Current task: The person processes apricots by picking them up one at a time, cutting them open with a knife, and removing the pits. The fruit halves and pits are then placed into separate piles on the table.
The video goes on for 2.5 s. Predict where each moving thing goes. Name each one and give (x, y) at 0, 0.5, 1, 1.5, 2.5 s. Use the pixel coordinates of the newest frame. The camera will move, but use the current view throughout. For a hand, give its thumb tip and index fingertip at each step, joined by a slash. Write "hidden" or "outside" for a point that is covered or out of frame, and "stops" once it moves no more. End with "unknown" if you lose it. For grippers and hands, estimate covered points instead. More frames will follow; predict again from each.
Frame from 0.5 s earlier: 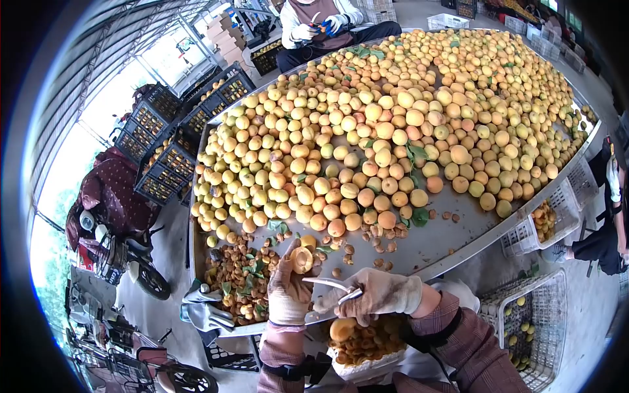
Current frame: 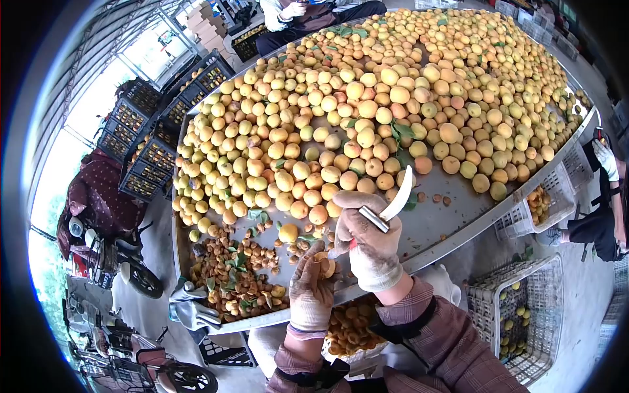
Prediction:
curved knife with red handle: (381, 217) (338, 246) (369, 200) (323, 222) (305, 239)
cut apricot half: (323, 265) (318, 255) (313, 244) (295, 231) (290, 249)
left hand: (308, 261)/(320, 246) (312, 251)/(316, 234) (301, 229)/(309, 223) (286, 240)/(285, 214) (274, 240)/(288, 229)
right hand: (345, 211)/(338, 199) (320, 233)/(307, 222) (359, 180)/(352, 168) (299, 225)/(301, 228) (291, 244)/(289, 235)

